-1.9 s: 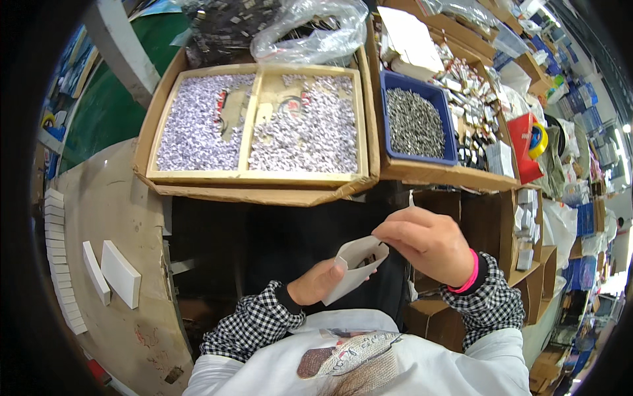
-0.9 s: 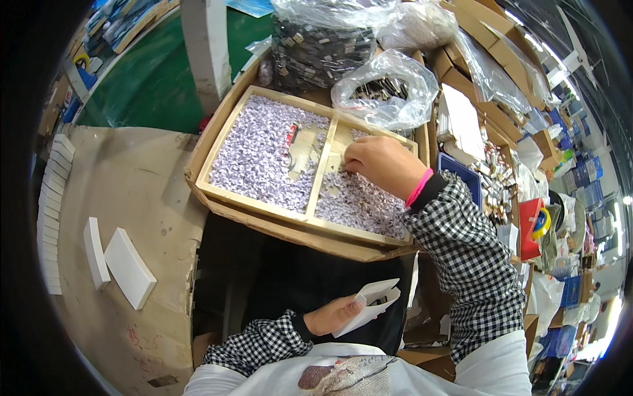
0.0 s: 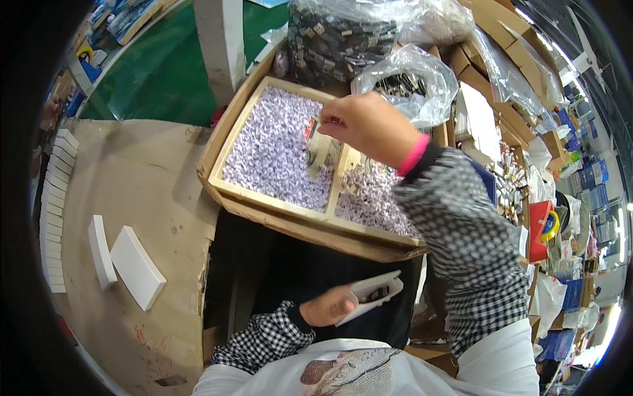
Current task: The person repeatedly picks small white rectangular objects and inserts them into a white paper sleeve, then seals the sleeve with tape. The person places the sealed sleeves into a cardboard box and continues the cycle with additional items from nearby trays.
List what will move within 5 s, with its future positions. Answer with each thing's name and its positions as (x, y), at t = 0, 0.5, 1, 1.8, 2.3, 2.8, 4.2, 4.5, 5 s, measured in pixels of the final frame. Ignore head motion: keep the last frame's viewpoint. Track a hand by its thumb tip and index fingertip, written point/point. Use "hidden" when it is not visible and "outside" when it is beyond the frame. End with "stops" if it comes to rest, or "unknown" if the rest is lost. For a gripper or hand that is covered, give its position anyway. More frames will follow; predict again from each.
small white paper box: (371, 296) (365, 289) (381, 294) (376, 304) (370, 315) (368, 321) (398, 311) (400, 316) (379, 319)
left hand: (348, 302)/(387, 277) (349, 283)/(388, 267) (358, 320)/(391, 278) (346, 342)/(392, 282) (349, 359)/(389, 289) (346, 367)/(384, 291) (394, 333)/(408, 286) (386, 318)/(409, 295) (375, 317)/(376, 295)
right hand: (325, 129)/(329, 122) (397, 277)/(391, 267) (418, 82)/(422, 81) (462, 51)/(454, 48) (415, 343)/(409, 331) (449, 309)/(446, 309) (431, 312)/(437, 301) (438, 309)/(443, 294) (397, 317)/(401, 303)

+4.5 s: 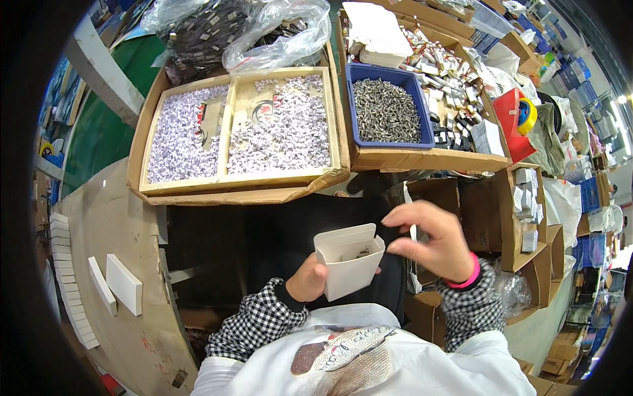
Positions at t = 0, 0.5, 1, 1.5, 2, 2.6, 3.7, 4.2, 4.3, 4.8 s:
small white paper box: (349, 263) (350, 272) (347, 276) (349, 281) (364, 283) (371, 277) (347, 288) (347, 283) (347, 284) (342, 282)
left hand: (316, 268)/(365, 238) (342, 271)/(334, 247) (337, 272)/(336, 265) (339, 273)/(345, 263) (365, 280)/(360, 250) (380, 296)/(365, 249) (342, 288)/(345, 269) (343, 275)/(345, 266) (341, 273)/(342, 266) (338, 267)/(337, 260)
right hand: (390, 246)/(388, 225) (372, 266)/(373, 249) (367, 267)/(366, 257) (370, 275)/(365, 267) (379, 276)/(374, 261) (385, 270)/(380, 256) (363, 283)/(360, 270) (404, 250)/(401, 243) (470, 214)/(472, 207) (531, 139)/(521, 139)

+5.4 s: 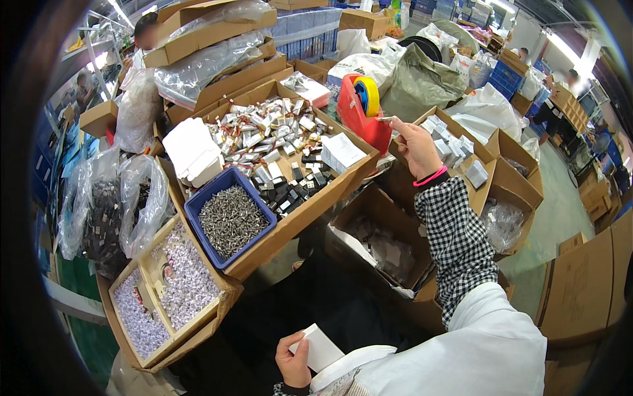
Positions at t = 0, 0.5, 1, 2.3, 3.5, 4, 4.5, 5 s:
small white paper box: (319, 348) (318, 348) (320, 348) (324, 351) outside stops
small white paper box: hidden hidden hidden hidden hidden (185, 150) (187, 140) (250, 343)
piece of clear tape: (384, 120) (389, 122) (382, 164) hidden hidden hidden hidden hidden
left hand: (306, 341)/(302, 336) (306, 341)/(302, 336) (311, 344)/(302, 335) (314, 347)/(311, 342) (270, 350)/(277, 340) (285, 336)/(288, 334) (279, 336)/(283, 333) (286, 395)/(262, 305)
right hand: (395, 117)/(388, 125) (394, 128)/(389, 130) (389, 170)/(383, 168) (316, 343)/(317, 327) outside (234, 159)/(240, 155) (217, 135)/(228, 142) (305, 327)/(305, 327)

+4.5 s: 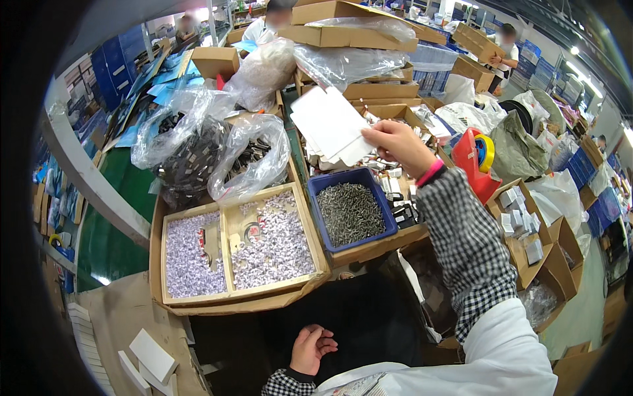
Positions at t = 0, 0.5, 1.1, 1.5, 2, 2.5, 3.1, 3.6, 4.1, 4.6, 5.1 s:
small white paper box: (331, 124) (322, 326) (385, 333) (383, 325) (371, 296) (374, 314) (365, 336) (365, 341) (367, 339) (363, 347) (367, 351)
left hand: (319, 330)/(323, 328) (341, 383)/(353, 296) (388, 366)/(366, 311) (387, 354)/(363, 313) (376, 322)/(340, 295) (359, 331)/(365, 309) (353, 344)/(344, 323) (353, 349)/(354, 327) (354, 333)/(354, 327) (348, 332)/(350, 322) (361, 341)/(355, 329)
right hand: (364, 134)/(367, 143) (374, 327)/(371, 328) (384, 368)/(374, 301) (380, 355)/(376, 293) (373, 312)/(380, 288) (390, 306)/(389, 286) (380, 333)/(378, 319) (380, 341)/(381, 322) (382, 334)/(382, 327) (378, 334)/(375, 321) (384, 341)/(382, 331)

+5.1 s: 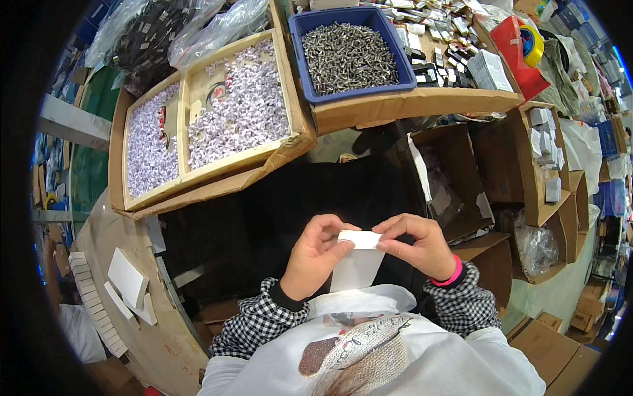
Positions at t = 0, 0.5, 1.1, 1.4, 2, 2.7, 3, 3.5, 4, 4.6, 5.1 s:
small white paper box: (357, 260) (370, 237) (368, 237) (364, 231) (359, 256) stops
piece of clear tape: hidden hidden hidden hidden hidden hidden hidden hidden (534, 77) (522, 83) (409, 203)
left hand: (351, 246)/(346, 228) (389, 257)/(353, 206) (382, 256)/(352, 207) (384, 250)/(346, 201) (351, 244)/(351, 225) (357, 243)/(358, 231) (350, 236)/(348, 229) unknown
right hand: (381, 249)/(379, 235) (382, 235)/(379, 217) (385, 229)/(382, 213) (379, 235)/(375, 215) (372, 244)/(374, 223) (376, 239)/(371, 231) (453, 166)/(451, 157) (543, 72)/(532, 73) (544, 83)/(537, 84) (527, 91)/(522, 87) (422, 207)/(414, 208)

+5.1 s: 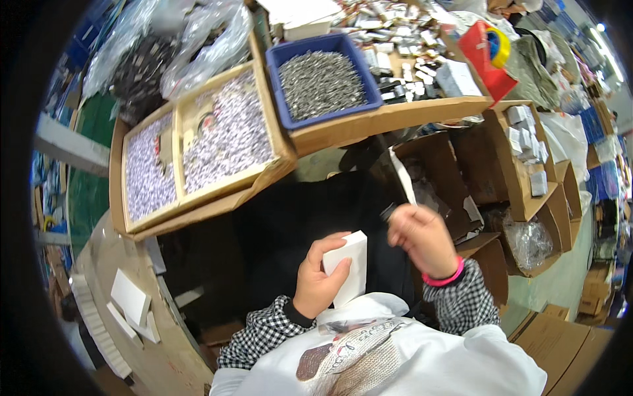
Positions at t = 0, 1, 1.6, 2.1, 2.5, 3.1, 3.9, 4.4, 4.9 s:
small white paper box: (348, 267) (345, 250) (340, 266) (350, 255) (370, 276) (335, 252) (337, 248) (328, 243) (331, 246)
piece of clear tape: (389, 212) (357, 260) hidden hidden hidden hidden hidden hidden hidden
printed white paper leaflet: (459, 77) (459, 77) (459, 77) (459, 77) (459, 77) (456, 83) (417, 79) (403, 87) (393, 65)
left hand: (349, 263)/(344, 243) (353, 265)/(353, 241) (347, 263)/(337, 244) (342, 260)/(338, 222) (359, 296)/(364, 229) (333, 269)/(350, 237) (334, 259)/(353, 242) (319, 256)/(346, 235) (326, 259)/(349, 239)
right hand: (401, 214)/(394, 216) (358, 249)/(354, 256) (346, 266)/(367, 261) (352, 256)/(347, 237) (365, 250)/(372, 257) (458, 69)/(450, 62) (418, 75)/(405, 61) (402, 84)/(392, 75) (389, 59)/(372, 47)

